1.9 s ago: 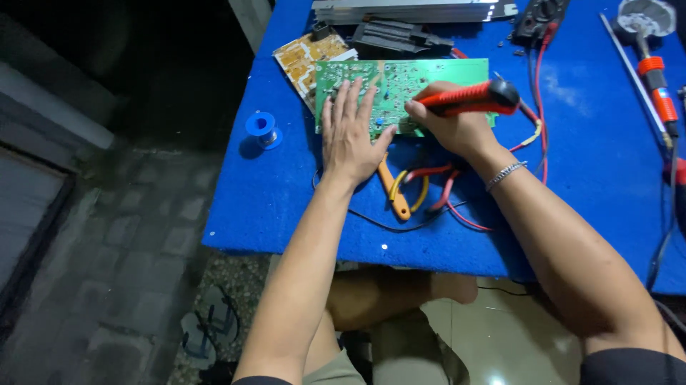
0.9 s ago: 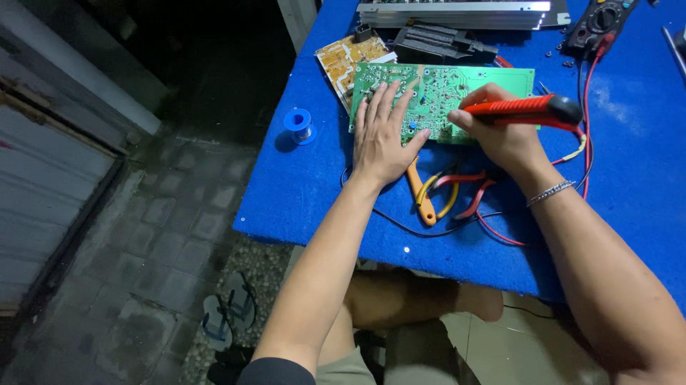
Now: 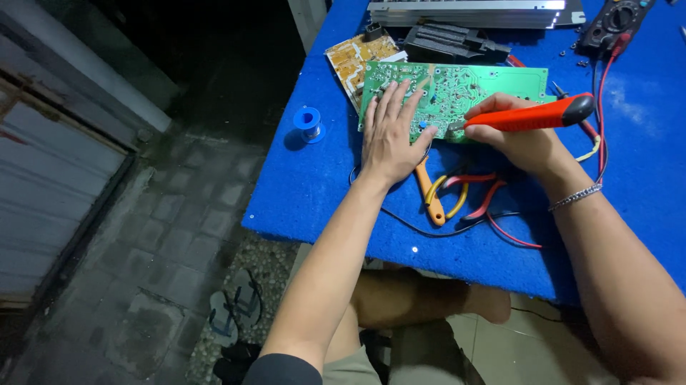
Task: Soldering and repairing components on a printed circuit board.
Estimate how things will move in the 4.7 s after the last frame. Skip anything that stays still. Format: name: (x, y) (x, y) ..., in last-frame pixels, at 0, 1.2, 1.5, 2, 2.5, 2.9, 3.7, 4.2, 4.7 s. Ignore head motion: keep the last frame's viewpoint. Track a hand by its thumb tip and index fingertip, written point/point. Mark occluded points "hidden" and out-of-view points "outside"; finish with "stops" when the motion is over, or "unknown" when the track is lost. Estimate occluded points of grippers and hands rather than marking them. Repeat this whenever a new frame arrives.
red utility knife: (525, 117) (531, 116) (531, 117) (533, 116) (527, 124) (538, 119) (567, 95) (540, 93) (530, 98)
right hand: (467, 132)/(470, 118) (471, 133)/(470, 120) (469, 130)/(468, 118) (472, 128)/(470, 118) (466, 136)/(470, 120) (475, 123)/(478, 107) (516, 86)/(508, 103) (477, 105)/(484, 89) (471, 109)/(475, 103)

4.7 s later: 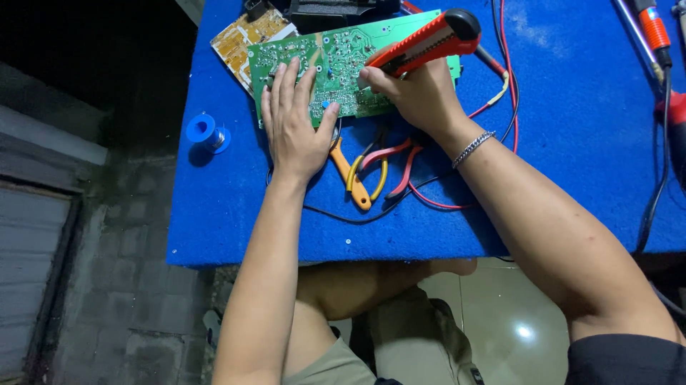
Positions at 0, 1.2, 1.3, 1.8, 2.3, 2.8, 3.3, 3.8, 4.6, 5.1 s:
green printed circuit board: (349, 71) (346, 77) (342, 85) (356, 74) (349, 64) (348, 66) (340, 60) stops
red utility knife: (420, 46) (449, 27) (470, 18) (432, 3) (420, 14) (421, 14) outside (472, 26) (479, 20) (479, 20)
left hand: (335, 103)/(312, 67) (287, 91)/(283, 72) (222, 92)/(215, 74) (258, 138)/(247, 109) (243, 121)/(238, 105) (252, 124)/(248, 120) (242, 124)/(243, 123) (246, 123)/(249, 123) (211, 103)/(213, 100) (372, 44)/(381, 47)
right hand: (363, 75)/(366, 67) (390, 45)/(400, 43) (411, 36)/(409, 31) (438, 36)/(451, 27) (434, 45)/(445, 34) (435, 49)/(444, 38) (474, 34)/(488, 2) (422, 37)/(434, 13) (418, 34)/(419, 12) (378, 51)/(377, 24)

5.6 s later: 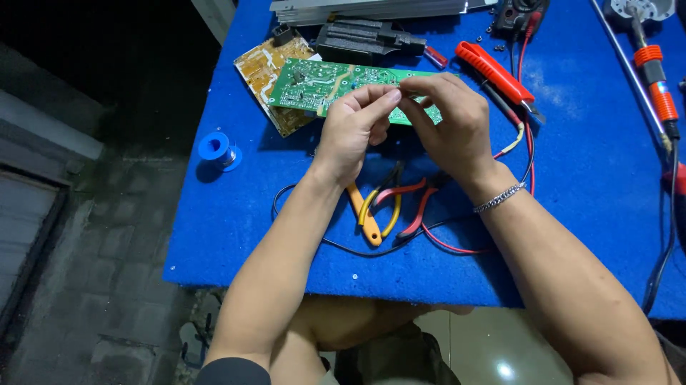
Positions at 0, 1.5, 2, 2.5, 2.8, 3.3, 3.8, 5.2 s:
green printed circuit board: (359, 92) (359, 92) (368, 98) (377, 101) stops
left hand: (397, 92)/(400, 91) (349, 63)/(360, 75) (355, 76)/(357, 78) (359, 89)/(359, 87) (365, 89)/(365, 89) (369, 90)/(370, 95) (387, 100)/(389, 104) (403, 104)/(402, 107)
right hand: (397, 93)/(398, 84) (405, 121)/(390, 100) (390, 128)/(398, 115) (639, 1)/(599, 2) outside/(660, 36) (639, 28)/(602, 34) (400, 94)/(394, 93) (414, 94)/(408, 100)

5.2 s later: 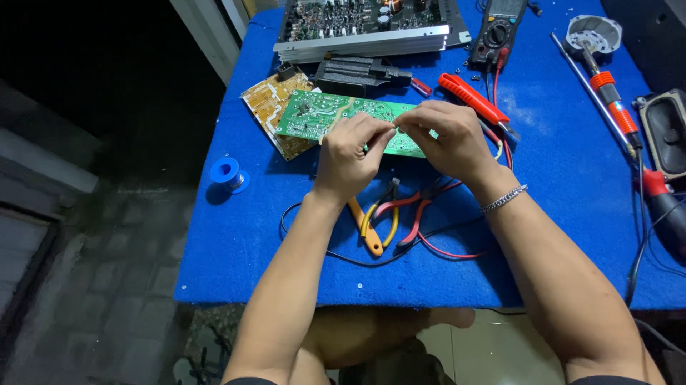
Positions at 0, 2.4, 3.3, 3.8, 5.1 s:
green printed circuit board: (367, 123) (367, 123) (367, 123) (367, 123) (384, 129)
orange soldering iron: (609, 94) (582, 42) (365, 98) (401, 93) (451, 102)
left hand: (394, 127)/(394, 129) (376, 123)/(374, 124) (365, 102)/(369, 103) (393, 111)/(395, 111) (351, 111)/(353, 111)
right hand: (403, 119)/(399, 124) (575, 59)/(577, 48) (364, 161)/(376, 175) (421, 106)/(414, 82) (460, 92)/(445, 90)

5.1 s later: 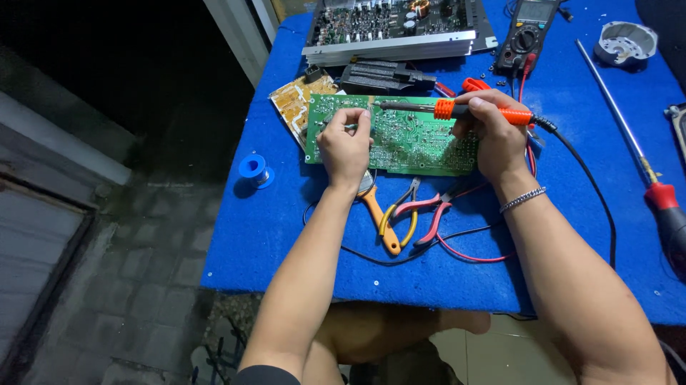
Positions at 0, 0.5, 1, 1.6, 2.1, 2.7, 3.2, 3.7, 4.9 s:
orange soldering iron: (463, 110) (461, 112) (460, 114) (460, 115) (516, 83) (675, 54) (443, 103) (435, 111) (472, 114)
left hand: (365, 116)/(367, 116) (365, 116)/(366, 115) (362, 115)/(364, 114) (360, 114)/(363, 113) (360, 112)/(359, 106) (362, 110)/(362, 108) (396, 121)/(396, 121) (399, 128)/(401, 125) (370, 115)/(372, 115)
right hand: (472, 102)/(458, 98) (469, 104)/(455, 100) (468, 105)/(456, 102) (468, 106)/(456, 103) (532, 75)/(516, 72) (671, 40)/outside (422, 109)/(419, 89) (422, 113)/(414, 96) (473, 102)/(466, 100)

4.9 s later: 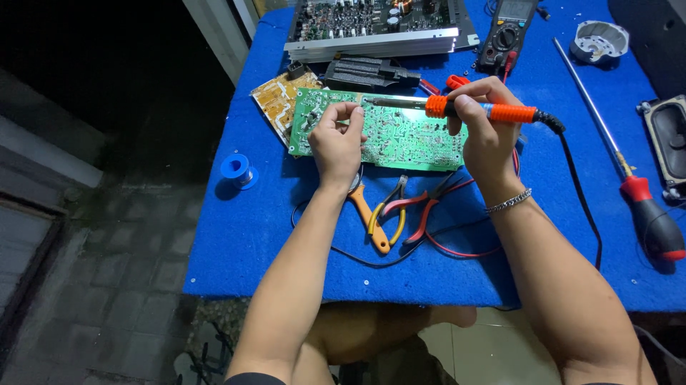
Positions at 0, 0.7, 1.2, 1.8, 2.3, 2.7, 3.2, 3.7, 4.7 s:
orange soldering iron: (458, 108) (454, 111) (454, 112) (601, 44) (487, 71) (434, 102) (416, 111) (533, 55) (538, 59)
left hand: (356, 111)/(358, 111) (355, 110)/(357, 110) (343, 107)/(349, 106) (349, 106)/(350, 107) (381, 113)/(384, 112) (397, 121)/(395, 120) (391, 121)/(394, 116) (429, 230)/(413, 198) (423, 219)/(415, 200)
right hand: (459, 96)/(452, 95) (451, 100)/(446, 100) (451, 101)/(445, 101) (589, 40)/(597, 15) (456, 77)/(469, 59) (411, 117)/(414, 90) (396, 122)/(397, 103) (491, 84)/(523, 39) (502, 88)/(530, 44)

